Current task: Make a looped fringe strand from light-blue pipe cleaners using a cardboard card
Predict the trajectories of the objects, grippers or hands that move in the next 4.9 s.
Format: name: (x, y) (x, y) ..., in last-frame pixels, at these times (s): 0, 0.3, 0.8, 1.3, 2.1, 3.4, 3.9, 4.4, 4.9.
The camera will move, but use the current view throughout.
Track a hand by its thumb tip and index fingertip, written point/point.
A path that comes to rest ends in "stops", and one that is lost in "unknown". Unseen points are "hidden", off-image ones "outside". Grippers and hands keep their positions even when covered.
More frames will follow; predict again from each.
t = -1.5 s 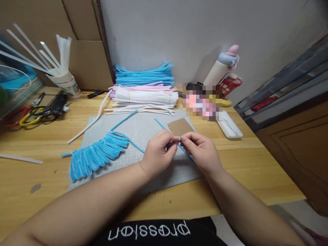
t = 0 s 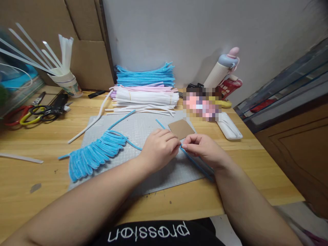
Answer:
light-blue looped fringe strand: (96, 154) (95, 155) (94, 154) (94, 155) (95, 155) (96, 155) (92, 152) (91, 153) (88, 154)
light-blue pipe cleaner: (206, 172) (207, 174) (227, 190) (227, 145) (191, 163) (236, 146) (195, 152) (196, 186) (209, 195)
light-blue pipe cleaner: (182, 150) (182, 150) (182, 150) (182, 150) (182, 150) (182, 150) (182, 150) (178, 145) (195, 152)
left hand: (180, 143)/(178, 145) (180, 144)/(180, 143) (182, 146)/(181, 147) (180, 157)/(182, 158) (181, 158)/(182, 160) (183, 163)/(180, 166) (168, 137)/(171, 132) (198, 180)/(197, 179) (205, 193)/(216, 189)
right hand: (181, 146)/(187, 149) (183, 145)/(188, 148) (185, 147)/(188, 151) (189, 161)/(196, 170) (191, 164)/(197, 171) (189, 165)/(196, 170) (194, 155)/(194, 159) (182, 135)/(182, 146) (199, 154)/(192, 152)

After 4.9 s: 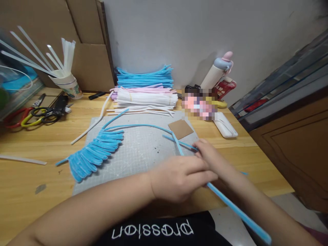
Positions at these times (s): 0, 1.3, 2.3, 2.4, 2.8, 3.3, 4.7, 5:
light-blue pipe cleaner: (210, 186) (167, 131) (166, 142) (164, 143) (164, 146) (165, 145) (169, 141) (159, 148)
light-blue pipe cleaner: (195, 150) (187, 127) (201, 171) (195, 169) (198, 172) (199, 173) (160, 162) (159, 159)
left hand: (206, 184)/(216, 181) (175, 125)/(174, 131) (151, 154)/(155, 150) (151, 155)/(156, 152) (154, 157)/(155, 153) (155, 158)/(155, 158) (155, 165)/(160, 165) (154, 161)/(158, 155)
right hand: (199, 151)/(192, 150) (190, 131)/(180, 124) (157, 153)/(153, 155) (159, 157)/(152, 157) (160, 158)/(155, 158) (158, 156)/(155, 162) (160, 160)/(162, 155) (160, 158)/(160, 159)

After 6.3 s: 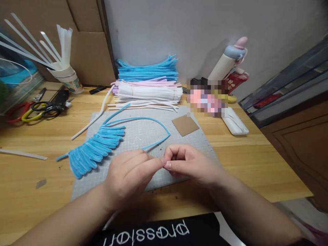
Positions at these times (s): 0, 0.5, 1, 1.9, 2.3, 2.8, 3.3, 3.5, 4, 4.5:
light-blue looped fringe strand: (96, 150) (95, 149) (92, 151) stops
light-blue pipe cleaner: (152, 146) (158, 144) (166, 151) (167, 153) (168, 155) (168, 158) stops
light-blue pipe cleaner: (214, 186) (191, 189) (213, 141) (216, 206) (207, 202) (221, 199) (219, 206) (223, 204) (224, 161) (213, 216)
left hand: (155, 165)/(165, 161) (153, 160)/(161, 156) (165, 160)/(161, 166) (161, 166)/(168, 164) (162, 164)/(168, 171) (169, 168)/(167, 174) (168, 170)/(166, 176) (168, 170)/(166, 175) (170, 169)/(165, 174) (170, 174)/(166, 180)
right hand: (163, 165)/(169, 167) (166, 160)/(167, 167) (171, 169)/(180, 177) (174, 165)/(177, 171) (170, 169)/(181, 172) (176, 160)/(177, 176) (172, 178)/(180, 175) (173, 176)/(180, 176) (176, 171)/(176, 176) (177, 179)/(178, 177)

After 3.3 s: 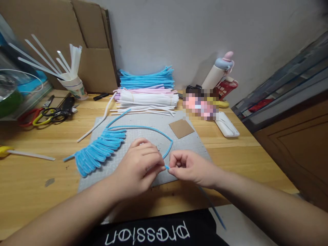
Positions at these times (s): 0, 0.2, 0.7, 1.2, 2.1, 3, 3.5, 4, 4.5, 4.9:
light-blue looped fringe strand: (100, 150) (100, 151) (99, 151) (99, 150) (99, 150) (100, 151) (108, 156) (129, 149) (132, 152) (132, 154)
light-blue pipe cleaner: (165, 156) (165, 156) (165, 157) (165, 157) (166, 157) (193, 163) (188, 138) (199, 139) (226, 159) (192, 163)
light-blue pipe cleaner: (205, 194) (209, 192) (211, 158) (200, 201) (197, 203) (302, 162) (267, 171) (268, 176) (261, 173) (255, 173)
brown cardboard card: (181, 128) (181, 128) (181, 128) (181, 128) (181, 128) (181, 128) (177, 127) (180, 127) (164, 136) (162, 144)
left hand: (164, 166)/(162, 171) (164, 166)/(162, 171) (166, 165)/(162, 170) (166, 168)/(162, 174) (163, 172)/(164, 179) (108, 133)/(99, 132) (122, 141)/(115, 137) (140, 133)/(142, 133) (141, 136)/(143, 139) (142, 139)/(143, 141)
right hand: (167, 173)/(175, 170) (169, 172)/(175, 171) (171, 168)/(172, 172) (172, 173)/(173, 172) (168, 171)/(168, 180) (236, 161)/(231, 158) (175, 129)/(181, 119) (180, 121)/(183, 117) (166, 126)/(166, 127) (164, 133)/(163, 133)

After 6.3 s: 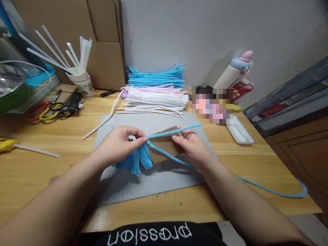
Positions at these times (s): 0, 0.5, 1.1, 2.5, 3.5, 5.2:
light-blue looped fringe strand: (133, 159) (137, 153) (146, 159) (130, 145) (133, 150) (133, 190)
light-blue pipe cleaner: (240, 178) (215, 163) (218, 170) hidden (175, 175) hidden
light-blue pipe cleaner: (287, 195) (277, 193) (277, 194) (286, 206) (298, 213) hidden
brown cardboard card: (166, 145) (162, 132) (169, 133) (158, 123) (161, 129) (177, 194)
left hand: (148, 139)/(145, 143) (144, 133)/(141, 137) (151, 140)/(149, 143) (135, 125)/(134, 127) (142, 130)/(139, 133) (151, 175)/(152, 180)
right hand: (171, 136)/(167, 135) (161, 150)/(161, 147) (157, 148)/(157, 153) (154, 151)/(155, 154) (156, 145)/(158, 162) unknown

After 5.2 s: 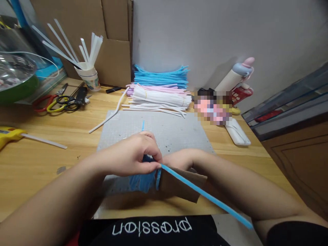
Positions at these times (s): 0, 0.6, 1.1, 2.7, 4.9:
light-blue looped fringe strand: (142, 179) (140, 169) (142, 154) (138, 173) (142, 175)
light-blue pipe cleaner: hidden (193, 155) (158, 141) (158, 169) (161, 165)
light-blue pipe cleaner: hidden (218, 196) hidden (201, 206) (208, 203)
brown cardboard card: (182, 184) (168, 159) (168, 133) (176, 168) (182, 167)
left hand: (159, 166)/(160, 171) (155, 151)/(152, 157) (152, 133)/(149, 137) (157, 153)/(156, 157) (157, 156)/(154, 159)

